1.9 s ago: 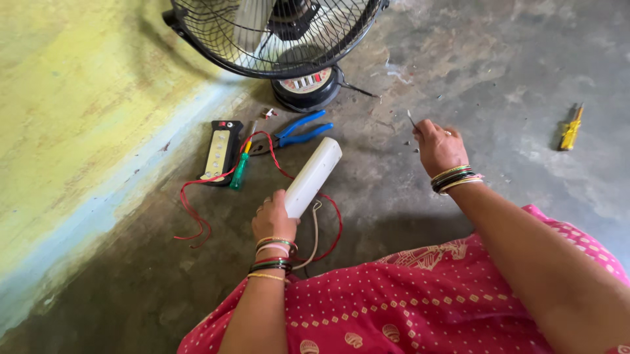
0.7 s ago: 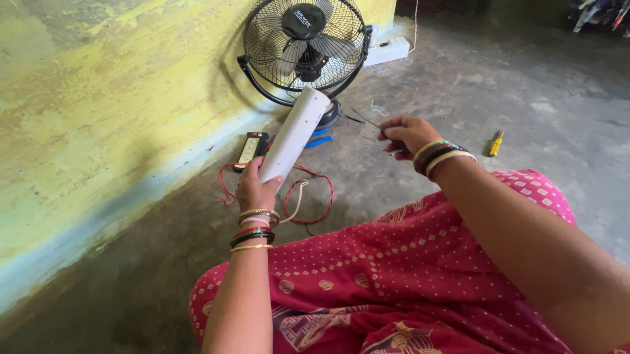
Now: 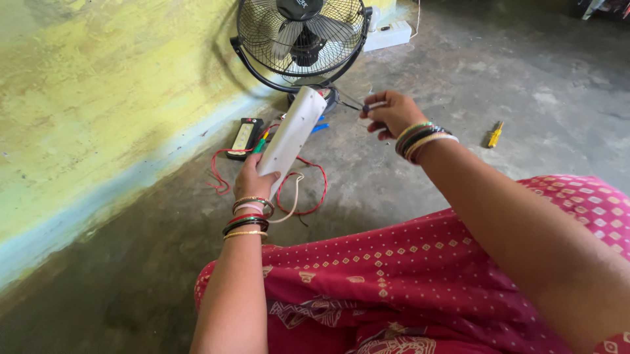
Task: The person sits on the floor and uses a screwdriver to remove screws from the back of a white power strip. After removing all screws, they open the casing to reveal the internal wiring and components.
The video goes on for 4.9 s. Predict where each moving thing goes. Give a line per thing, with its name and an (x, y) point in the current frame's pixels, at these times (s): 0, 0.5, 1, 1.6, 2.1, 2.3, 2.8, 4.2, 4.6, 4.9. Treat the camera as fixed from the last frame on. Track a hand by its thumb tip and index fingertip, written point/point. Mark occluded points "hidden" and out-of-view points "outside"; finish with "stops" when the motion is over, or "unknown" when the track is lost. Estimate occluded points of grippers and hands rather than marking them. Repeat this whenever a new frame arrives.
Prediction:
white power strip body: (289, 141) (311, 182) (321, 195) (328, 184) (328, 184) (329, 184) (327, 185) (323, 185) stops
purple-handled screwdriver: (364, 108) (385, 156) (381, 161) (373, 156) (370, 155) (367, 155) (363, 156) (354, 153) (349, 153) (354, 155)
left hand: (279, 174)/(261, 155) (299, 202)/(293, 187) (310, 206)/(306, 194) (321, 206)/(313, 184) (321, 206)/(313, 183) (321, 206)/(313, 183) (320, 207)/(313, 183) (315, 208)/(309, 184) stops
right hand: (371, 113)/(368, 103) (391, 163)/(390, 155) (383, 161)/(382, 163) (372, 158)/(376, 155) (370, 158)/(372, 155) (368, 157)/(368, 155) (362, 161)/(364, 156) (354, 154)/(355, 143) (350, 160)/(350, 152) (353, 153)/(358, 151)

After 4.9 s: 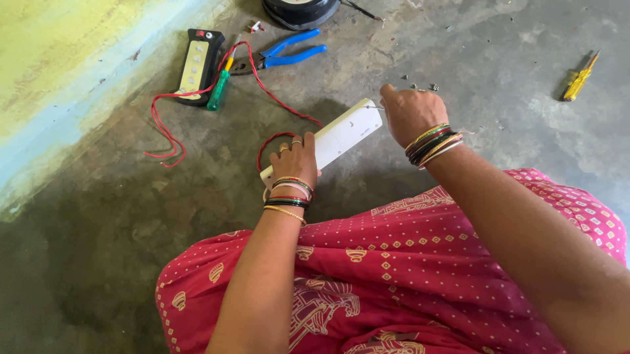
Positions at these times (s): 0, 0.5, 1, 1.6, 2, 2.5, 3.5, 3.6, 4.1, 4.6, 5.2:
white power strip body: (326, 140) (327, 139) (327, 139) (328, 140) (333, 123) (334, 122) (332, 118) (330, 120) (328, 138) (330, 141) (336, 150)
purple-handled screwdriver: (383, 107) (380, 108) (378, 108) (402, 111) (442, 117) (432, 122) (459, 90) (463, 94) (496, 146) (501, 183) (478, 143)
left hand: (315, 172)/(307, 137) (317, 173)/(307, 137) (316, 171)/(308, 136) (315, 170)/(309, 134) (316, 145)/(312, 129) (317, 138)/(319, 122) (320, 150)/(306, 121) (319, 155)/(305, 123) (316, 178)/(303, 140) (311, 188)/(296, 145) (314, 191)/(300, 152)
right hand: (383, 103)/(390, 100) (388, 113)/(374, 103) (387, 104)/(383, 96) (406, 122)/(399, 107) (437, 123)/(438, 108) (426, 125)/(427, 114) (476, 104)/(477, 89) (478, 109)/(482, 93) (504, 164)/(529, 142) (509, 211)/(527, 187) (515, 138)/(491, 154)

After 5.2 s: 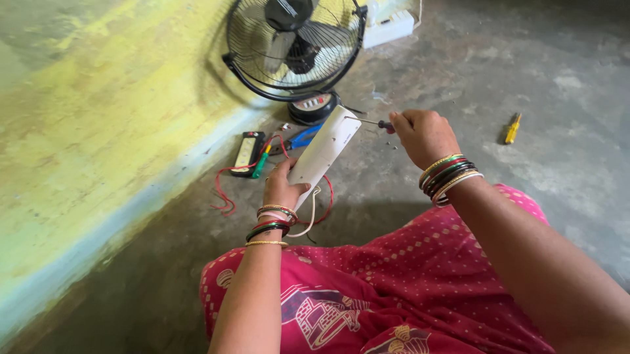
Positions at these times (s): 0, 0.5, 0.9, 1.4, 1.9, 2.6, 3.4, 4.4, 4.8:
white power strip body: (319, 157) (323, 182) (325, 185) (326, 186) (327, 186) (326, 186) (327, 185) (320, 169) (315, 171)
purple-handled screwdriver: (382, 124) (369, 148) (362, 148) (357, 149) (354, 145) (358, 151) (352, 145) (385, 148) (374, 186)
left hand: (308, 186)/(297, 161) (313, 203)/(308, 185) (318, 199)/(314, 180) (321, 211)/(310, 184) (322, 211)/(311, 185) (322, 212)/(311, 186) (322, 211)/(311, 184) (315, 185)/(312, 164) (311, 188)/(303, 165)
right hand: (395, 115)/(395, 131) (372, 151)/(376, 149) (364, 152)/(368, 151) (367, 159)/(361, 153) (365, 156)/(356, 146) (362, 157)/(365, 154) (365, 156)/(354, 147) (387, 153)/(385, 148) (373, 174)/(373, 176)

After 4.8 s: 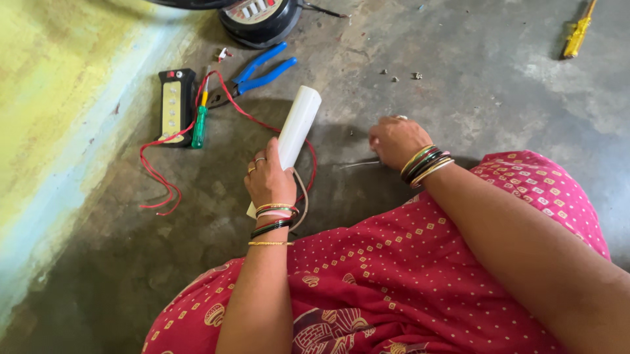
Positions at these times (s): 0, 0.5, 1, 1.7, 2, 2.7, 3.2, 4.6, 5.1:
white power strip body: (289, 144) (287, 142) (286, 143) (291, 142) (294, 143) (86, 198) (88, 197) (234, 153) (241, 150)
white power strip back cover: hidden hidden hidden hidden hidden hidden hidden (203, 188) (227, 184)
red twisted wire: (215, 72) (215, 72) (215, 72) (215, 72) (215, 72) (215, 72) (151, 77) (92, 108) (92, 108)
left hand: (288, 169)/(272, 139) (286, 168)/(269, 137) (286, 169)/(269, 136) (291, 167)/(274, 134) (295, 169)/(277, 144) (111, 204)/(101, 202) (106, 203)/(102, 197) (222, 159)/(234, 150) (224, 164)/(250, 148)
right hand: (375, 141)/(375, 142) (366, 121)/(359, 112) (399, 90)/(434, 62) (368, 86)/(376, 49) (374, 92)/(392, 53) (320, 180)/(321, 140) (186, 47)/(193, 44) (319, 157)/(303, 157) (338, 155)/(340, 141)

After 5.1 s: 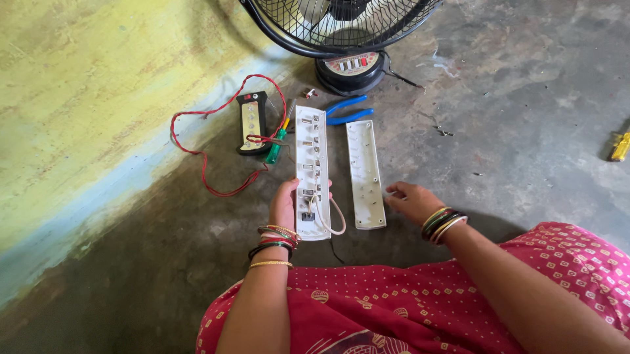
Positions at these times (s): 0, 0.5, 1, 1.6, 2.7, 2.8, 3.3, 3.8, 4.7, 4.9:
white power strip body: (312, 173) (324, 187) (325, 185) (328, 180) (324, 192) (330, 189) (377, 176) (374, 193) (355, 152) (305, 139)
left hand: (296, 181)/(318, 173) (308, 194)/(311, 190) (306, 195)/(309, 187) (307, 193)/(311, 184) (312, 211)/(307, 188) (316, 209)/(312, 185) (366, 207)/(353, 178) (358, 207)/(351, 189) (348, 194)/(324, 165) (317, 177)/(306, 156)
right hand: (388, 199)/(389, 189) (427, 188)/(425, 177) (418, 198)/(416, 185) (415, 199)/(413, 186) (410, 198)/(406, 187) (406, 195)/(404, 181) (399, 197)/(384, 167) (396, 188)/(395, 187) (415, 206)/(419, 190) (425, 212)/(427, 201)

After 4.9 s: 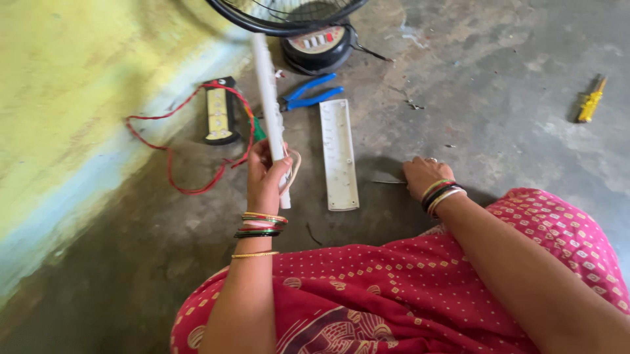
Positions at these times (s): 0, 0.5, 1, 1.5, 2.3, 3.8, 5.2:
white power strip body: (272, 120) (213, 145) (162, 182) (245, 151) (307, 136) (317, 153) (326, 155)
purple-handled screwdriver: (404, 182) (296, 178) (305, 172) (348, 137) (349, 153) (402, 162) (351, 153)
left hand: (288, 158)/(276, 138) (264, 200)/(243, 161) (158, 205)/(184, 162) (234, 170)/(268, 160) (307, 165)/(316, 153) (302, 166)/(325, 169) (310, 167)/(328, 170)
right hand: (407, 183)/(409, 171) (306, 184)/(280, 155) (310, 169)/(313, 162) (346, 140)/(343, 124) (361, 171)/(344, 161) (415, 165)/(401, 167) (361, 164)/(351, 161)

